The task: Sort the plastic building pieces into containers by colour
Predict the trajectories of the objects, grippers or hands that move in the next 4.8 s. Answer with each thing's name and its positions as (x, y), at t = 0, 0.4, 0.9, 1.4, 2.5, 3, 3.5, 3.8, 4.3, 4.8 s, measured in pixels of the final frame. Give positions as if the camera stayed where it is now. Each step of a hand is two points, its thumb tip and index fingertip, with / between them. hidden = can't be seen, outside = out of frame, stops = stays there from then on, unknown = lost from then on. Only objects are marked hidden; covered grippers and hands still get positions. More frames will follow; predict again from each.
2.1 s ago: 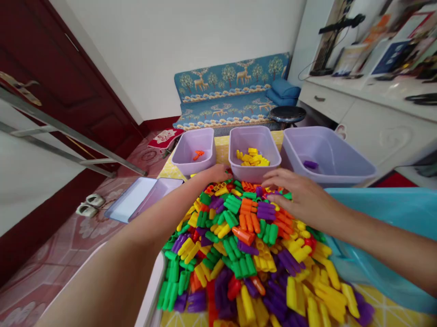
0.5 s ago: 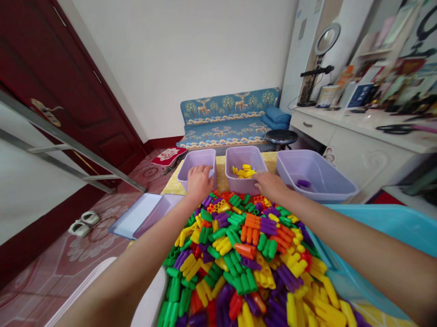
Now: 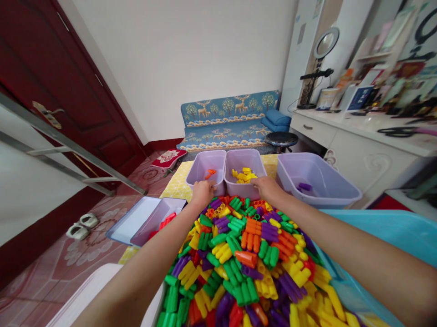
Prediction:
large lavender tub of purple pieces: (315, 180) (315, 180) (313, 180) (312, 179) (285, 172) stops
left hand: (214, 188)/(214, 190) (215, 187)/(216, 186) (264, 202)/(274, 194) (287, 205)/(284, 200) (241, 185)/(241, 185) (241, 187)/(242, 189) (246, 237)/(245, 220) stops

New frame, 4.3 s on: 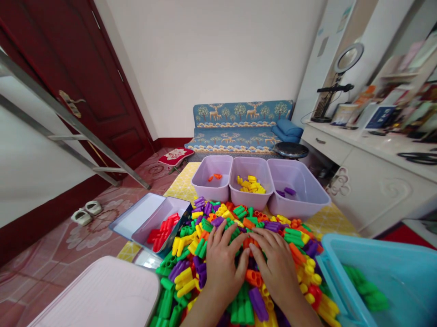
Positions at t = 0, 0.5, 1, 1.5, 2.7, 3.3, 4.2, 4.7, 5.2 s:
left hand: (245, 248)/(251, 234) (246, 249)/(251, 235) (246, 249)/(250, 236) (245, 250)/(250, 236) (239, 244)/(246, 233) (227, 308)/(227, 269) (221, 250)/(229, 226) (231, 255)/(241, 232) (234, 249)/(242, 238)
right hand: (254, 244)/(248, 234) (253, 244)/(247, 235) (253, 245)/(249, 236) (253, 245)/(249, 235) (250, 245)/(247, 230) (279, 301)/(273, 270) (243, 236)/(238, 223) (247, 242)/(238, 233) (248, 250)/(239, 238)

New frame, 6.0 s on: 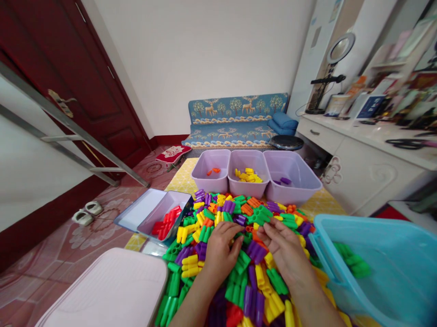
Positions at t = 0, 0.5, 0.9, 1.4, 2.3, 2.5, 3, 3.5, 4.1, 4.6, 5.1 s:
green building piece: (262, 215) (360, 227) hidden hidden hidden hidden hidden hidden hidden hidden hidden
purple building piece: hidden hidden hidden hidden hidden hidden hidden (247, 218) (262, 212) (285, 182) hidden
left hand: (241, 237)/(247, 231) (241, 238)/(248, 231) (241, 238)/(248, 231) (240, 237)/(247, 231) (240, 237)/(246, 229) (242, 236)/(245, 227) (242, 221)/(239, 213) (244, 228)/(248, 229) (242, 223)/(249, 223) stops
right hand: (266, 224)/(270, 220) (354, 226)/(342, 221) (286, 214)/(282, 203) (266, 217)/(261, 206) (274, 201)/(275, 191) (259, 215)/(256, 208) (255, 220)/(251, 216) (251, 223)/(250, 210) (261, 213)/(262, 207) (282, 191)/(289, 187) (253, 222)/(250, 211)

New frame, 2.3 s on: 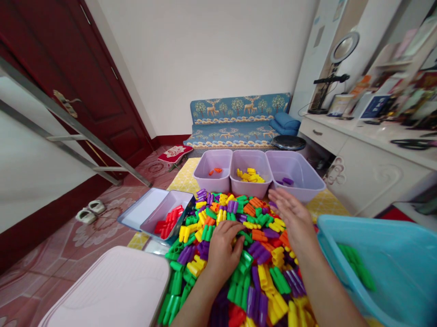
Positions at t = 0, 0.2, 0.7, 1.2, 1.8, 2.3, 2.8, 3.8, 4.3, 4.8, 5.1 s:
purple building piece: hidden hidden hidden (250, 218) (265, 212) (288, 182) hidden hidden hidden hidden hidden
green building piece: hidden hidden hidden hidden hidden hidden (256, 219) (253, 222) (255, 223) (331, 204) (365, 238)
left hand: (242, 237)/(248, 228) (244, 235)/(248, 227) (244, 221)/(242, 213) (246, 228)/(250, 229) (244, 223)/(252, 223) (244, 223)/(251, 223) (245, 222)/(251, 221) (241, 219)/(245, 215) (240, 221)/(250, 219) (240, 221)/(245, 208) (242, 220)/(247, 212)
right hand: (276, 201)/(277, 191) (261, 215)/(258, 208) (258, 220)/(253, 216) (254, 223)/(252, 210) (264, 213)/(265, 207) (284, 191)/(292, 187) (255, 222)/(252, 211) (254, 225)/(250, 220) (253, 225)/(248, 209) (324, 209)/(328, 204) (362, 220)/(331, 206)

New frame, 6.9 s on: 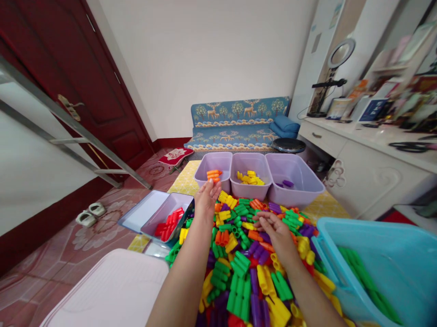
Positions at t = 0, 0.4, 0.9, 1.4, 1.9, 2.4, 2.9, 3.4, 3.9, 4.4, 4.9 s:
yellow building piece: hidden hidden hidden hidden (248, 225) (248, 226) (252, 218) (251, 171) (253, 174) stops
left hand: (213, 180)/(212, 181) (226, 197)/(229, 192) (229, 210)/(233, 202) (258, 231)/(254, 211) (236, 223)/(241, 211) (240, 220)/(243, 226) (241, 224)/(243, 213) (242, 224)/(246, 220) (242, 224)/(247, 222) (242, 227)/(244, 211) (239, 227)/(242, 211)
right hand: (260, 217)/(257, 215) (260, 217)/(257, 215) (259, 218)/(256, 217) (259, 220)/(256, 218) (255, 223)/(253, 221) (252, 232)/(244, 219) (256, 219)/(256, 212) (263, 201)/(267, 183) (266, 224)/(268, 209) (252, 229)/(246, 211) (244, 226)/(240, 214)

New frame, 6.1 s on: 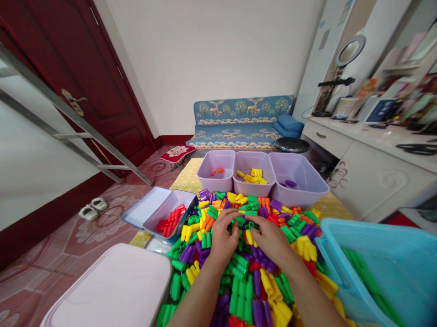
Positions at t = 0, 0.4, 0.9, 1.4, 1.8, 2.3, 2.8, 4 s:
green building piece: (252, 224) (277, 212) (324, 245) (406, 301) stops
green building piece: hidden hidden (241, 221) (241, 224) (246, 229) (249, 225) (256, 221) hidden
left hand: (235, 223)/(244, 214) (237, 223)/(245, 216) (238, 222)/(246, 218) (236, 219)/(241, 216) (240, 221)/(244, 218) (217, 221)/(219, 207) (245, 228)/(256, 227) (243, 228)/(240, 211)
right hand: (254, 229)/(245, 218) (280, 217)/(280, 208) (372, 237)/(354, 224) (250, 235)/(247, 211) (249, 236)/(241, 222) (252, 231)/(250, 220) (263, 225)/(263, 214) (260, 235)/(254, 222)

